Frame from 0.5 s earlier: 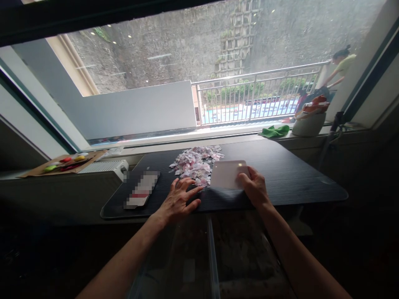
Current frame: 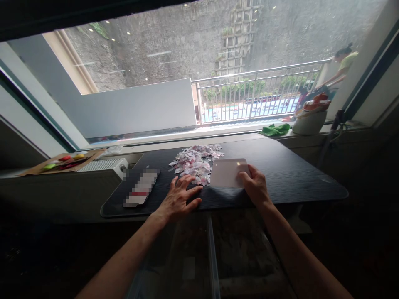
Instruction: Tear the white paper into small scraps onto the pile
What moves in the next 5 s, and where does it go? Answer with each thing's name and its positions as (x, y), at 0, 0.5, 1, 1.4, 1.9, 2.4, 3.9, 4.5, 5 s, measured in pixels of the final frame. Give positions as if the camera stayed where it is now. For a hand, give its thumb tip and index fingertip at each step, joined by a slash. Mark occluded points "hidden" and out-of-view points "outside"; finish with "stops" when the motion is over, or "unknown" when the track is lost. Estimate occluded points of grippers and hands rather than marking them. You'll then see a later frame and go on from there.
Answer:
beige plastic scraper card: (229, 174) (217, 179) (217, 176) (221, 175) (230, 177) (222, 177) (215, 186) (206, 188) (208, 191)
left hand: (198, 199)/(202, 189) (181, 182)/(183, 180) (179, 188)/(181, 184) stops
right hand: (240, 173)/(237, 170) (229, 179)/(228, 180) (228, 177)/(227, 176) (231, 177)/(230, 175) (239, 179)/(239, 178) (230, 181)/(231, 178) (225, 186)/(225, 186) (216, 186)/(215, 185) (218, 189)/(218, 188)

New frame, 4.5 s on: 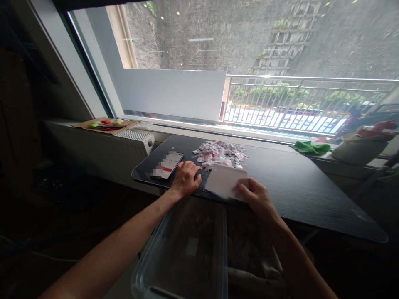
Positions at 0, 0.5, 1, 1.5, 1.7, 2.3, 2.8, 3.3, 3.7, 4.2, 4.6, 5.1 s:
beige plastic scraper card: (226, 183) (228, 186) (224, 186) (221, 186) (233, 183) (227, 186) (257, 173) (248, 176) (246, 177) (241, 181) (238, 183) (245, 176)
right hand: (237, 184)/(235, 183) (239, 187)/(238, 186) (235, 188)/(234, 187) (232, 186)/(232, 186) (242, 186)/(242, 185) (239, 187)/(238, 187) (268, 177)/(268, 178) (258, 179)/(256, 180) (257, 181)/(255, 181) (254, 184)/(251, 185) (250, 187)/(247, 187) (257, 182)/(254, 182)

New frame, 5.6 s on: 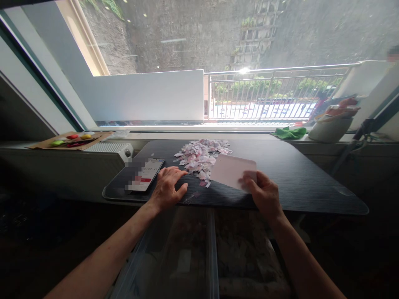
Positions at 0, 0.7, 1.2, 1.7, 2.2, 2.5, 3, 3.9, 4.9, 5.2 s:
beige plastic scraper card: (234, 173) (236, 174) (237, 176) (245, 177) (240, 182) (243, 178) (232, 180) (235, 185) (219, 175) (216, 178)
small white paper scrap: hidden (218, 188) (218, 188) (218, 188) (219, 196) (219, 197) (219, 198) (223, 204) hidden hidden
right hand: (243, 176)/(241, 176) (247, 176)/(245, 177) (248, 178)/(247, 178) (258, 177)/(254, 177) (247, 182)/(245, 181) (251, 178)/(249, 176) (240, 181)/(240, 177) (243, 184)/(242, 181) (231, 178)/(233, 178) (227, 180)/(228, 180)

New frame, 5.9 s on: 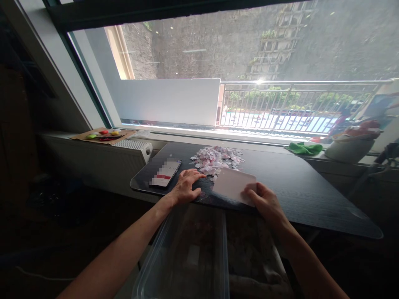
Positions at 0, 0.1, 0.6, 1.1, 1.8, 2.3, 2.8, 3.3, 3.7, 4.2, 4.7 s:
beige plastic scraper card: (234, 185) (234, 188) (228, 193) (233, 186) (233, 192) (226, 194) (222, 183) (221, 184) (215, 187) (218, 190) (234, 178)
left hand: (198, 190)/(206, 178) (198, 189)/(204, 178) (198, 185)/(203, 177) (198, 185)/(203, 176) (198, 184)/(203, 176) (198, 184)/(203, 175) (198, 183)/(202, 175) (197, 181)/(202, 174) (196, 179)/(201, 173) stops
right hand: (246, 189)/(244, 189) (245, 191)/(244, 190) (238, 194)/(238, 193) (244, 190)/(244, 190) (242, 195)/(242, 195) (236, 196)/(236, 194) (231, 187)/(231, 187) (231, 185)/(230, 185) (224, 187)/(223, 186) (228, 190)/(227, 189) (243, 180)/(243, 179)

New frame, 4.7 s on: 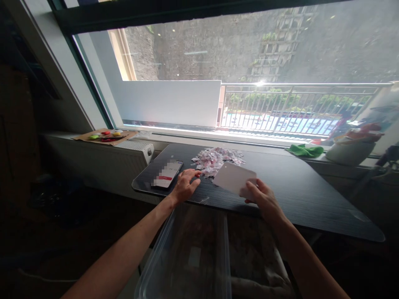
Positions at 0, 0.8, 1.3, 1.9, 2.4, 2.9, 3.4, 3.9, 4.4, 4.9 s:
beige plastic scraper card: (235, 179) (243, 175) (235, 175) (236, 175) (232, 177) (233, 178) (232, 178) (230, 176) (230, 181) (227, 180)
left hand: (198, 179)/(202, 175) (198, 185)/(201, 182) (201, 186)/(202, 186) (201, 184)/(202, 183) (201, 184)/(203, 183) (200, 185)/(202, 183) (202, 185)/(203, 184) (202, 185)/(203, 183) (200, 182)/(202, 181) (198, 180)/(201, 180)
right hand: (244, 182)/(244, 181) (250, 182)/(251, 178) (244, 180)/(243, 177) (244, 181)/(243, 178) (242, 183)/(240, 179) (243, 183)/(241, 179) (241, 183)/(240, 179) (238, 182)/(238, 179) (240, 186)/(238, 182) (236, 185)/(234, 183)

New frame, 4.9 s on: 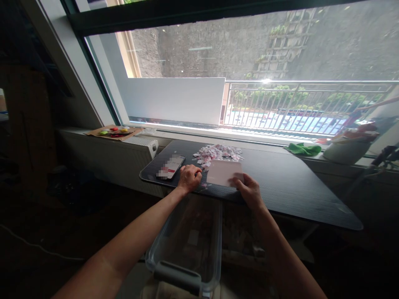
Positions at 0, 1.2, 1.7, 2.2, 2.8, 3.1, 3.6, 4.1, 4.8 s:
beige plastic scraper card: (224, 174) (222, 178) (219, 179) (220, 177) (223, 178) (223, 179) (240, 174) stops
left hand: (198, 173)/(202, 174) (198, 172)/(202, 174) (198, 173)/(201, 174) (198, 172)/(201, 174) (198, 172)/(202, 174) (200, 174)/(203, 175) (206, 181)/(210, 178) stops
right hand: (232, 178)/(231, 176) (232, 182)/(230, 180) (229, 181)/(228, 179) (229, 181)/(227, 179) (234, 182)/(231, 180) (235, 181)/(234, 180) (249, 179)/(247, 176) stops

